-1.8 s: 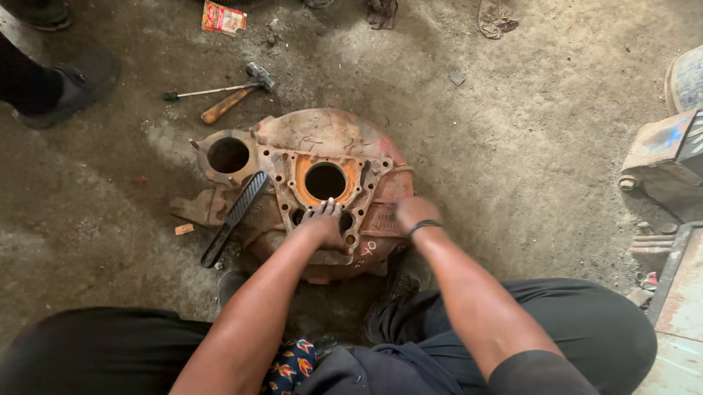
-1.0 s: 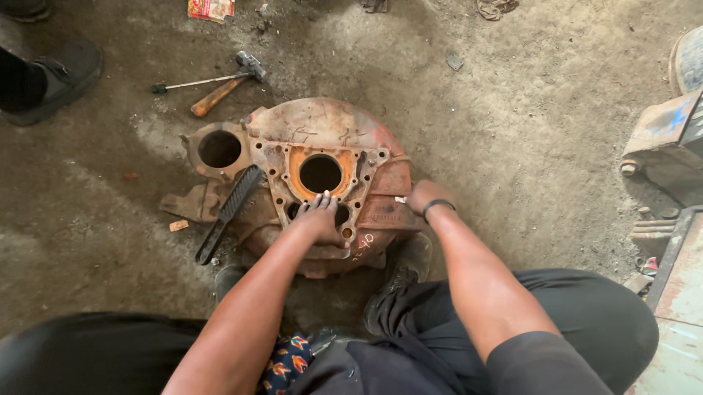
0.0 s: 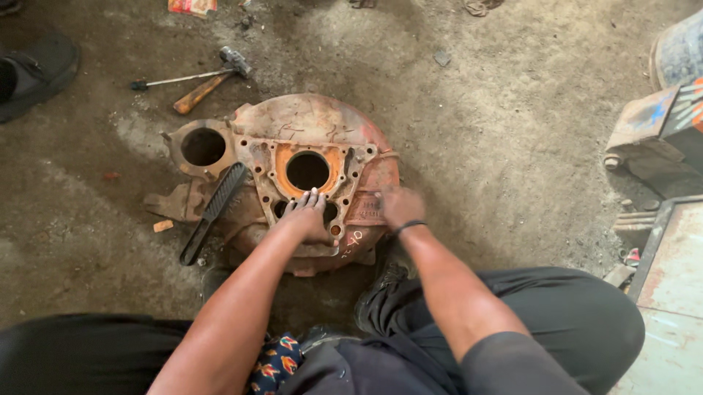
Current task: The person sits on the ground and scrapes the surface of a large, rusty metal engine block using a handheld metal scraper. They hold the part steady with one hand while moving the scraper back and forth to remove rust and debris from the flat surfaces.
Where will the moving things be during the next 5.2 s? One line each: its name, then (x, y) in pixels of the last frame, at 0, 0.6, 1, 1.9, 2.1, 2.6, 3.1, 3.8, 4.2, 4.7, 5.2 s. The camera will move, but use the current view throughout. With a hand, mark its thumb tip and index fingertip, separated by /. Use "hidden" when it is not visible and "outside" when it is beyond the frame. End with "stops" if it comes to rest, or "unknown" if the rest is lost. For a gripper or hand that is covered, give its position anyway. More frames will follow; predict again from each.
thin metal scraper blade: (379, 195) (393, 196) (391, 197) (384, 199) (384, 198) (366, 199) (363, 198) (372, 199) (407, 195) (403, 194) hidden
right hand: (383, 194)/(389, 198) (401, 198)/(403, 198) (391, 199)/(393, 194) (386, 199)/(390, 195) (386, 199)/(390, 194) (373, 199)/(377, 198) (369, 196)/(375, 196) (375, 199)/(378, 196) (408, 202)/(418, 198) (408, 196)/(410, 194) (403, 202)/(406, 203)

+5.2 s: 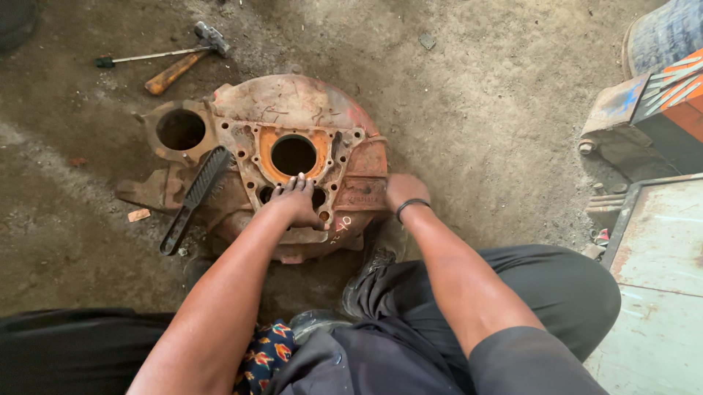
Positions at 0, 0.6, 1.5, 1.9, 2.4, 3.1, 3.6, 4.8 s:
thin metal scraper blade: hidden hidden (381, 186) (361, 189) (389, 180) hidden hidden hidden
left hand: (325, 231)/(307, 176) (327, 232)/(306, 173) (327, 206)/(314, 175) (326, 205)/(316, 174) (335, 223)/(314, 176) (332, 215)/(312, 179) (336, 226)/(312, 177) (335, 215)/(313, 175)
right hand: (391, 186)/(393, 187) (392, 190)/(393, 186) (385, 187)/(391, 188) (366, 187)/(372, 188) (389, 186)/(393, 189) (386, 187)/(387, 189) (388, 184)/(391, 187) (376, 189)/(377, 188)

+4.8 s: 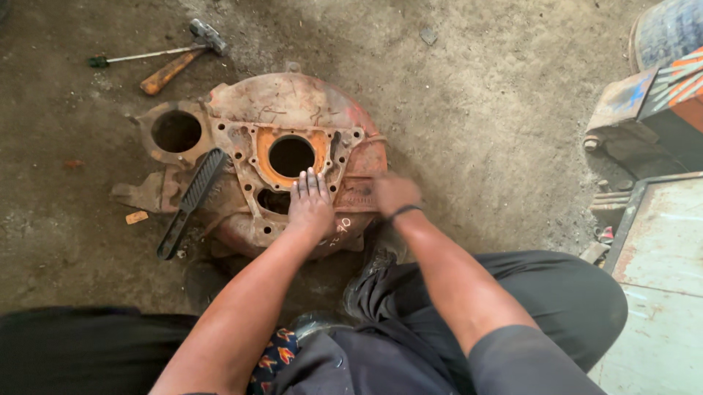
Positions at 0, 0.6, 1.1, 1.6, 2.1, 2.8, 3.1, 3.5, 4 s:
thin metal scraper blade: hidden (389, 185) (397, 184) (396, 191) (395, 198) (401, 182) (405, 184) (367, 192) (391, 187)
left hand: (338, 218)/(315, 178) (336, 216)/(316, 177) (328, 207)/(317, 175) (341, 220)/(317, 177) (330, 210)/(317, 174) (335, 216)/(318, 172) (341, 232)/(317, 177) (334, 222)/(318, 177) (341, 221)/(316, 176)
right hand: (379, 191)/(380, 189) (391, 192)/(401, 187) (403, 186)/(408, 186) (395, 189)/(402, 187) (390, 181)/(386, 179) (391, 184)/(394, 190) (391, 183)/(393, 188) (358, 188)/(362, 190) (383, 186)/(389, 190)

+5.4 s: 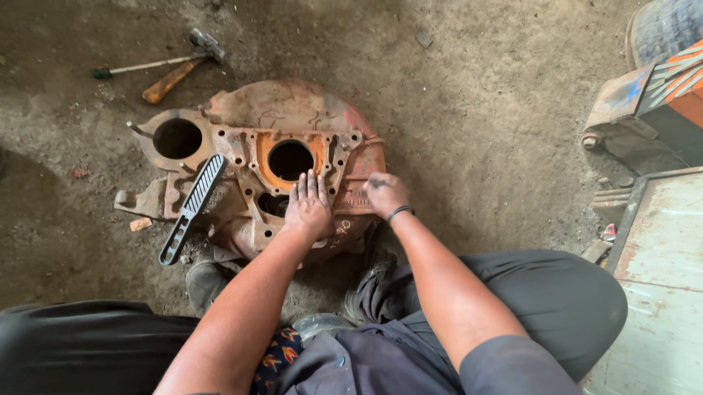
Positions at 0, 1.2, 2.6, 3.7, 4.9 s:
thin metal scraper blade: (376, 183) (395, 196) (397, 197) (380, 199) (397, 200)
right hand: (368, 183)/(370, 184) (388, 203)/(387, 204) (388, 204)/(386, 201) (372, 204)/(370, 204) (388, 198)/(390, 198)

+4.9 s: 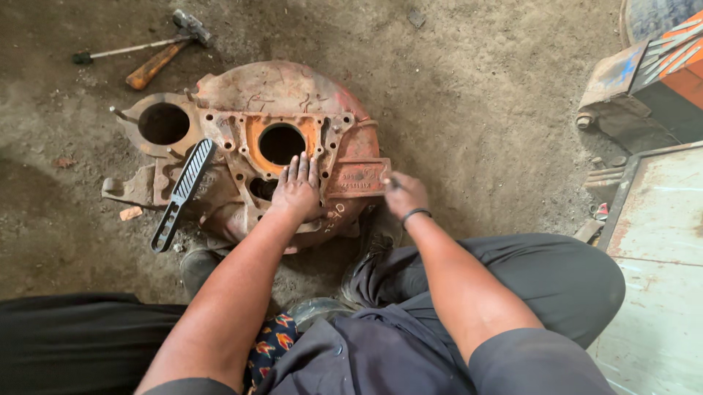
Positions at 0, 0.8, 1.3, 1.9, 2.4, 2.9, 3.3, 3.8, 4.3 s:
thin metal scraper blade: (392, 182) (381, 185) (386, 184) (398, 177) (371, 181) (378, 174) (356, 180) (338, 189) (350, 170)
right hand: (382, 180)/(385, 180) (376, 185)/(379, 181) (377, 188)/(378, 184) (384, 182)/(381, 185) (361, 188)/(362, 188) (377, 180)/(381, 183) (347, 185)/(354, 189) (335, 188)/(336, 186) (342, 166)/(345, 168)

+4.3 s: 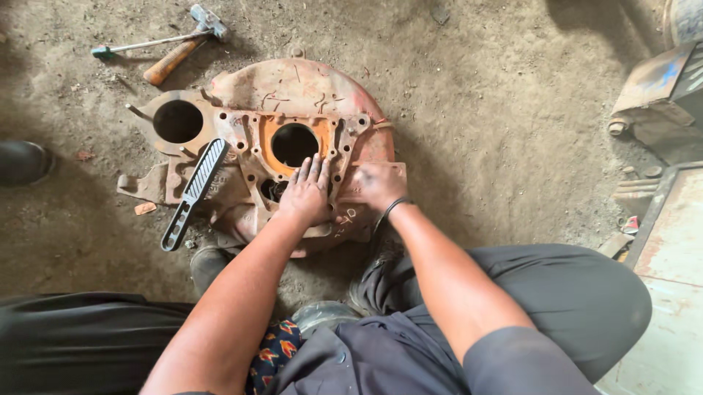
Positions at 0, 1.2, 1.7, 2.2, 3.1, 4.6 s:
thin metal scraper blade: (364, 177) (360, 185) (382, 179) (399, 176) (395, 175) (369, 177)
right hand: (355, 173)/(358, 174) (351, 193)/(354, 190) (370, 191)/(373, 192) (384, 186)/(386, 194) (380, 186)/(382, 195) (360, 187)/(365, 196)

